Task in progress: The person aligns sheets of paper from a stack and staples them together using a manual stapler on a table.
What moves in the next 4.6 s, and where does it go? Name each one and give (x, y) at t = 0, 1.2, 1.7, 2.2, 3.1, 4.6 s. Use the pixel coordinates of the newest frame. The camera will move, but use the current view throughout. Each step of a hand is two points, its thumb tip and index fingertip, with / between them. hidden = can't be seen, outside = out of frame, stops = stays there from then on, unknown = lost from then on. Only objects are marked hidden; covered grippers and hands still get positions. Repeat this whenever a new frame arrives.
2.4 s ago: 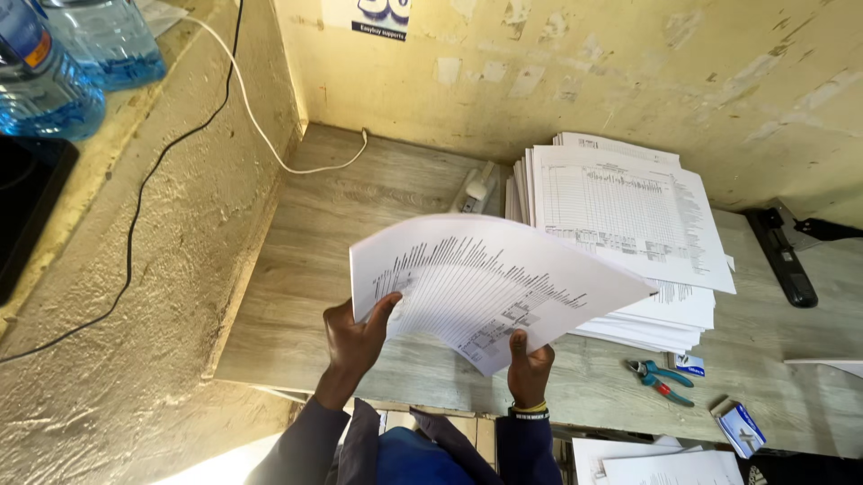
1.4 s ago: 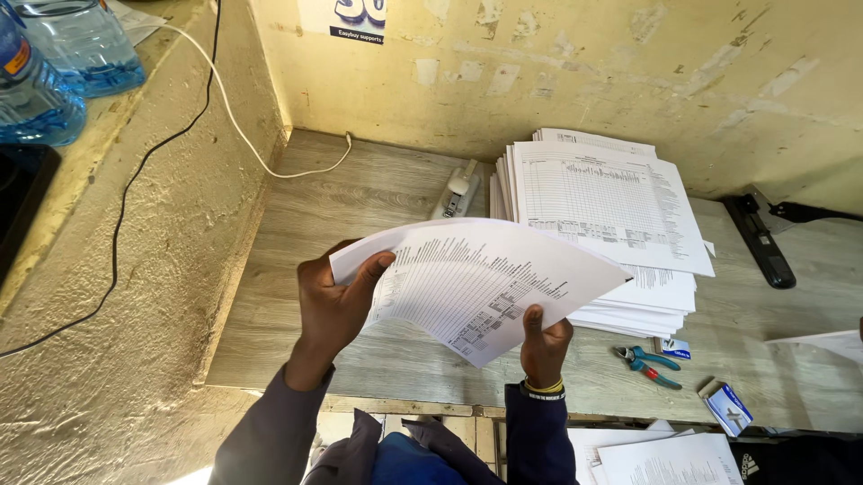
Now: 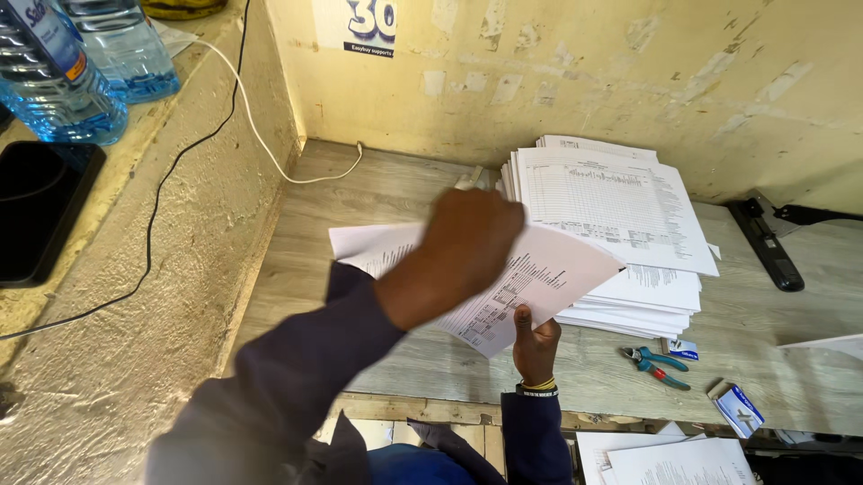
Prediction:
sheaf of printed paper forms: (485, 283) (446, 290) (440, 295) (449, 301) (420, 299) (469, 285)
left hand: (490, 242)/(500, 245) (345, 278)/(333, 277) (352, 290)/(342, 285) (362, 311)/(351, 301) (353, 288)/(306, 274) (420, 294)/(402, 282)
right hand: (522, 314)/(512, 319) (586, 326)/(580, 316) (556, 325)/(555, 319) (549, 333)/(554, 326) (442, 282)/(432, 271) (545, 325)/(539, 335)

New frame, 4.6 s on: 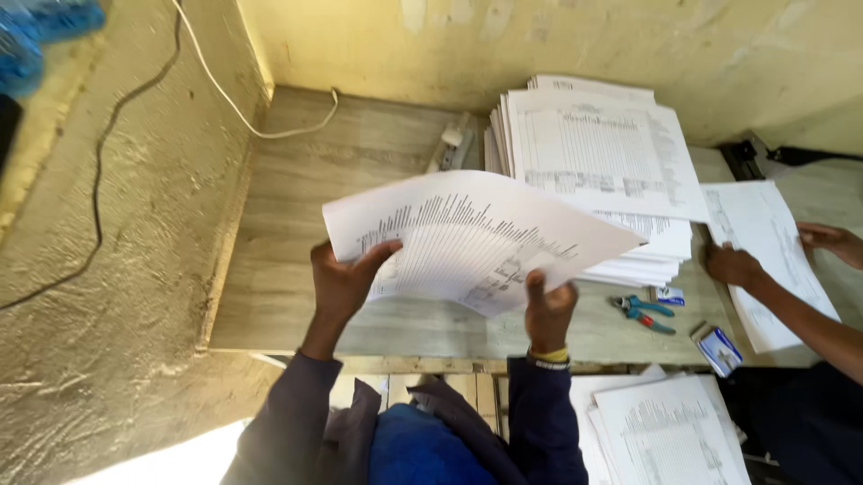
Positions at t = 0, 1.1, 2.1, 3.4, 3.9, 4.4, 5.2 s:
sheaf of printed paper forms: (458, 242) (463, 249) (405, 173) (374, 249) (355, 281) (344, 322) (345, 326)
beige heavy-duty stapler: (452, 148) (452, 148) (452, 148) (452, 148) (461, 179) (451, 220) (450, 222)
left hand: (407, 255)/(387, 243) (401, 210)/(410, 197) (299, 145)/(241, 170) (340, 311)/(337, 330) (294, 349)/(291, 366) (294, 388)/(290, 394) (295, 393)/(297, 402)
right hand: (537, 280)/(530, 290) (525, 279)/(520, 290) (554, 310)/(504, 276) (460, 185)/(472, 147) (431, 204)/(442, 199) (425, 256)/(439, 247) (455, 260)/(463, 278)

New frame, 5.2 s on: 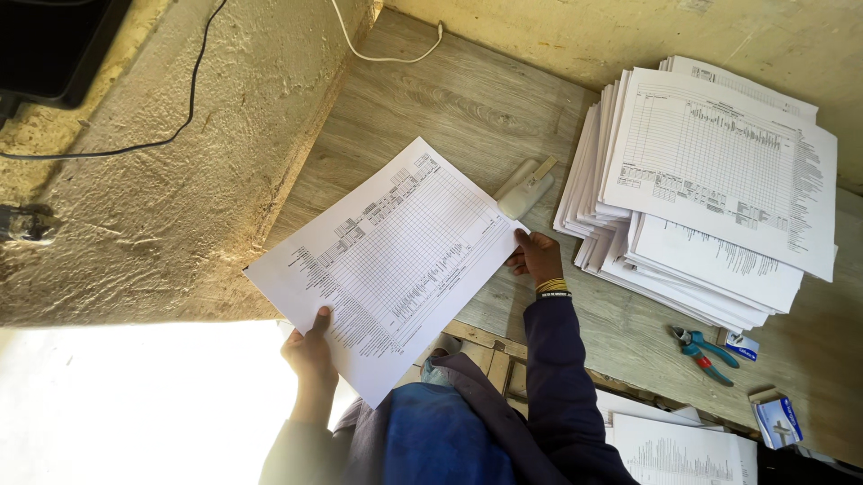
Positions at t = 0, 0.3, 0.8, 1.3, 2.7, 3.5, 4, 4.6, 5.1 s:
sheaf of printed paper forms: (388, 264) (388, 263) (386, 265) (390, 261) (389, 275) (426, 298) (425, 303) (423, 302) (421, 279)
left hand: (327, 311)/(327, 320) (327, 311)/(326, 318) (328, 309)/(330, 318) (331, 306)/(331, 317) (325, 319)/(322, 325) (369, 355)/(368, 354) (370, 355)/(365, 355) (372, 351)/(364, 352) (377, 336)/(376, 346)
right hand: (515, 232)/(518, 253) (514, 233)/(518, 250) (512, 232)/(514, 246) (486, 184)/(471, 193) (547, 264)/(536, 284) (525, 308)/(524, 321) (522, 310)/(522, 317) (471, 207)/(461, 209) (431, 222)/(448, 234)

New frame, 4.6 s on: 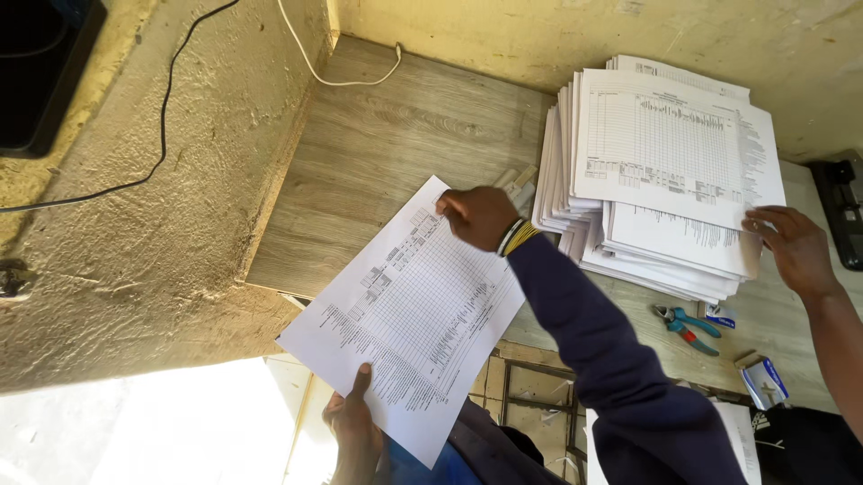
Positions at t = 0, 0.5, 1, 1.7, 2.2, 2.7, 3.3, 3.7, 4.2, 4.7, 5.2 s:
sheaf of printed paper forms: (415, 317) (411, 294) (410, 320) (401, 340) (386, 336) (388, 334) (412, 340) (399, 323) (387, 329) (405, 320) (413, 316)
beige heavy-duty stapler: (510, 194) (497, 207) (505, 202) (486, 194) (456, 182) (454, 175) stops
left hand: (371, 373)/(363, 376) (374, 357)/(374, 368) (360, 371)/(355, 369) (341, 386)/(335, 382) (328, 381)/(321, 375) (338, 388)/(336, 389) (395, 408)/(391, 396) (366, 377)/(362, 370) (347, 389)/(341, 374) (375, 380)/(363, 366) (385, 375)/(364, 360)
right hand: (451, 217)/(442, 220) (413, 237)/(431, 247) (567, 265)/(555, 297) (460, 197)/(450, 203) (436, 199)/(431, 207) (477, 236)/(475, 240) (446, 213)/(472, 234) (449, 203)/(472, 227) (436, 212)/(454, 237) (442, 204)/(464, 227) (448, 196)/(480, 215)

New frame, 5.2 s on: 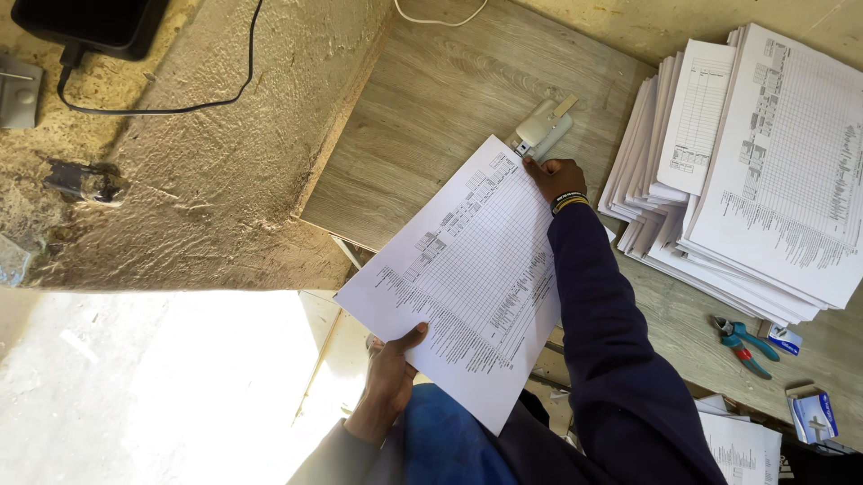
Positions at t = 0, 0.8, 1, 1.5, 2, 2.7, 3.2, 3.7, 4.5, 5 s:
sheaf of printed paper forms: (462, 280) (467, 272) (470, 269) (467, 268) (458, 268) (469, 272) (464, 261) (469, 266) (495, 305) (587, 212)
beige heavy-duty stapler: (539, 131) (539, 131) (539, 131) (543, 128) (531, 139) (556, 125) (534, 136) (567, 116) stops
left hand: (428, 335)/(408, 316) (435, 328)/(421, 314) (437, 327)/(422, 311) (438, 322)/(424, 312) (405, 345)/(437, 307) (435, 323)/(413, 317) (436, 311)/(424, 301) (430, 323)/(418, 317) (382, 326)/(412, 319) (477, 263)/(476, 268)
right hand: (519, 160)/(551, 187) (520, 165)/(537, 177) (577, 87)/(598, 109) (474, 146)/(470, 157) (451, 174)/(451, 161) (505, 127)/(482, 131) (458, 178)/(458, 185) (587, 84)/(589, 76) (545, 376)/(538, 347) (623, 308)/(616, 313)

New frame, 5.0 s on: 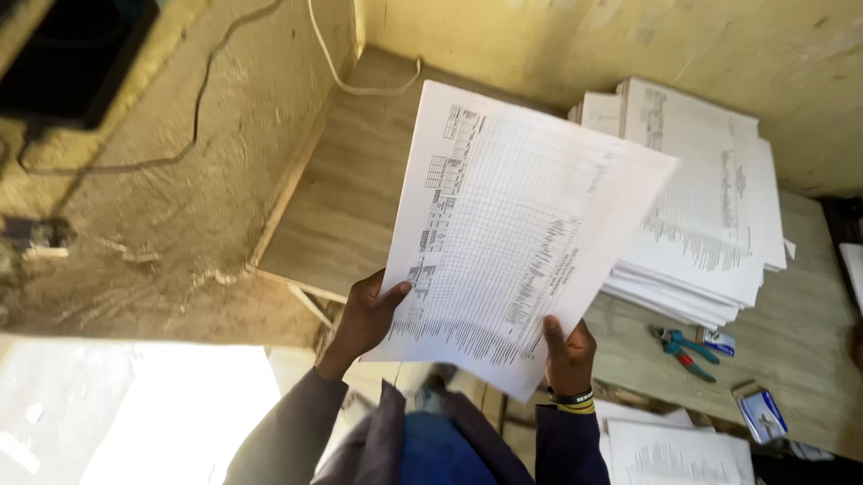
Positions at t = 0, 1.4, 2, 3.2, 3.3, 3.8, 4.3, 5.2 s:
sheaf of printed paper forms: (506, 236) (531, 230) (528, 225) (413, 333) (434, 306) (532, 212) (533, 227) (531, 223)
left hand: (414, 289)/(417, 295) (490, 185)/(483, 169) (427, 146)/(432, 157) (532, 218)/(572, 221) (462, 194)/(524, 159) (467, 186)/(442, 203) (472, 190)/(458, 181) (473, 158)/(472, 151)
right hand: (550, 318)/(547, 324) (578, 263)/(587, 249) (579, 272)/(586, 258) (517, 323)/(546, 223) (546, 316)/(550, 285) (604, 253)/(601, 247) (605, 260)/(605, 246) (608, 263)/(603, 248)

